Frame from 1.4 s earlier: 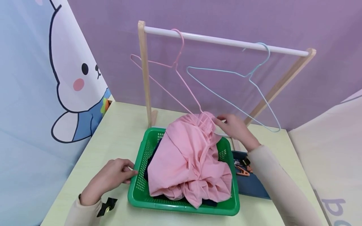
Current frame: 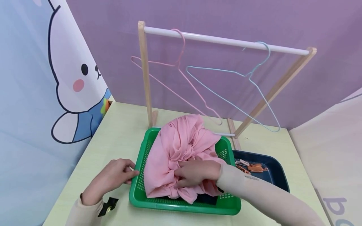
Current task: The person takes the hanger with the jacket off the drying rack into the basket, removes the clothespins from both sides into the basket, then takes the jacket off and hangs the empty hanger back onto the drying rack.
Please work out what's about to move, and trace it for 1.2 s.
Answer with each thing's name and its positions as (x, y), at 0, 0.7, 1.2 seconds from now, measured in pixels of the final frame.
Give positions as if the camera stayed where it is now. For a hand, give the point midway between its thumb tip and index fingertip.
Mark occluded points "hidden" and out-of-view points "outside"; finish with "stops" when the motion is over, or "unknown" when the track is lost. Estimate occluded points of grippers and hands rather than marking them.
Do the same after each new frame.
right hand: (175, 185) (195, 153) (199, 123)

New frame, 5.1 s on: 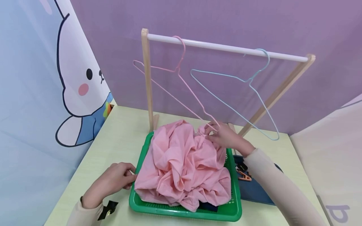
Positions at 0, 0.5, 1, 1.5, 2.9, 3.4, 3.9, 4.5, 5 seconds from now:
pink jacket: (183, 167) (179, 169) (175, 168) (179, 169) hidden (179, 172) (175, 173) (175, 172) (180, 173)
right hand: (204, 137) (205, 172) (192, 193) (202, 172) unknown

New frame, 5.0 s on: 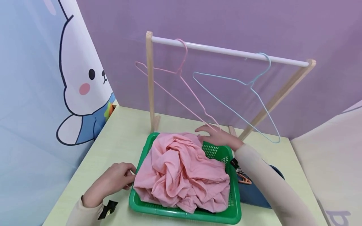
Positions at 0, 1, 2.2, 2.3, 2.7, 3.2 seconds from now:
pink jacket: (181, 173) (180, 177) (176, 178) (176, 178) (175, 178) hidden
right hand: (196, 137) (202, 162) (191, 187) (191, 182) (164, 181) unknown

